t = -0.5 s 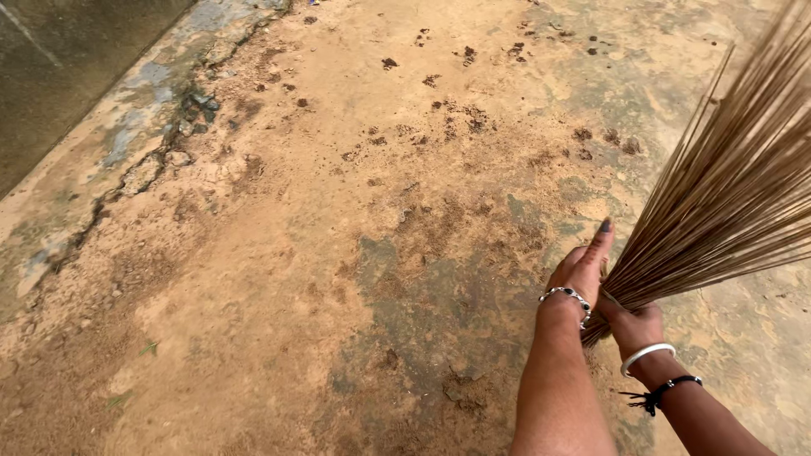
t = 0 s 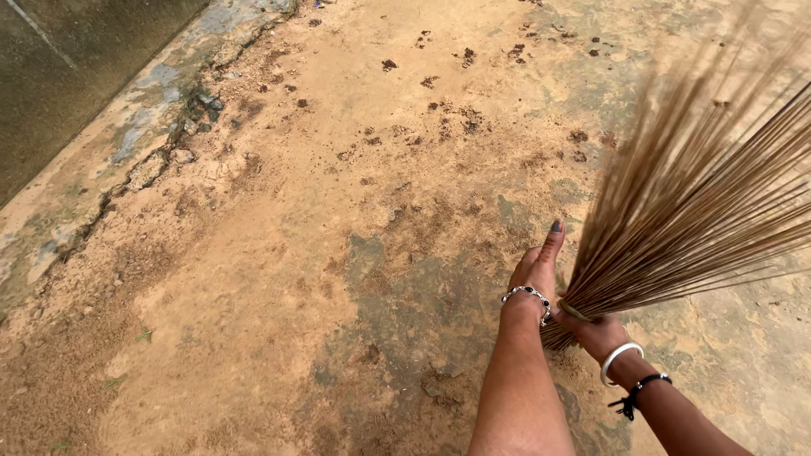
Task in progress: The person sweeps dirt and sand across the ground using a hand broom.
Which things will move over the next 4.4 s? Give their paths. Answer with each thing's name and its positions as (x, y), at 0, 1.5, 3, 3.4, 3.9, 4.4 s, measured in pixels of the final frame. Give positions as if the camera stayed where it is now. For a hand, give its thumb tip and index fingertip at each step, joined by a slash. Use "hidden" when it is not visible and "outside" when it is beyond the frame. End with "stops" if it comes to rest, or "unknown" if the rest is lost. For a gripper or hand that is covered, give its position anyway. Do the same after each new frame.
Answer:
straw hand broom: (665, 228) (590, 245) (558, 292) (560, 291) (617, 255) (553, 290)
left hand: (549, 228)/(554, 268) (384, 255)/(406, 279) (456, 217)/(427, 246) (465, 216)/(428, 239) (473, 214)/(433, 234) (453, 235)/(415, 256)
right hand: (559, 312)/(564, 305) (634, 332)/(649, 304) (618, 364)/(624, 332) (619, 373)/(624, 340) (643, 355)/(664, 341) (628, 362)/(644, 343)

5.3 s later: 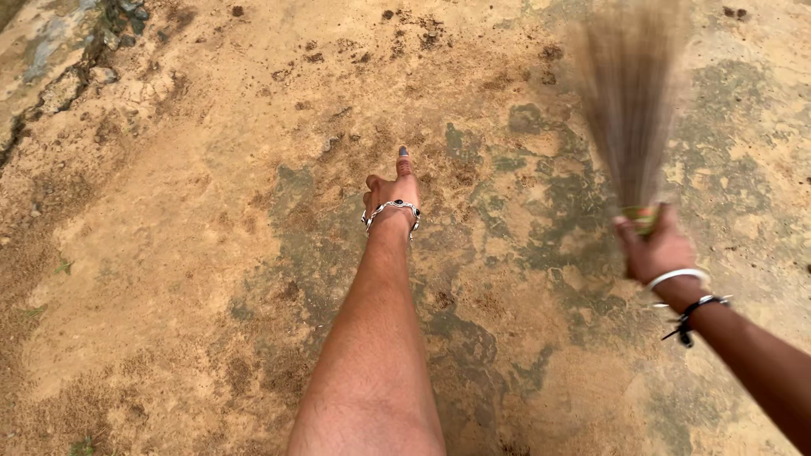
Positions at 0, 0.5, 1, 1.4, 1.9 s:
straw hand broom: (631, 133) (656, 121) (658, 151) (508, 209) (582, 203)
left hand: (401, 152)/(366, 180) (402, 155)/(375, 184) (410, 154)/(379, 183) (404, 146)/(390, 186) (426, 146)/(396, 172)
right hand: (615, 224)/(649, 218) (623, 210)/(652, 212) (649, 223)/(672, 226) (582, 269)/(598, 243) (656, 280)/(677, 259)

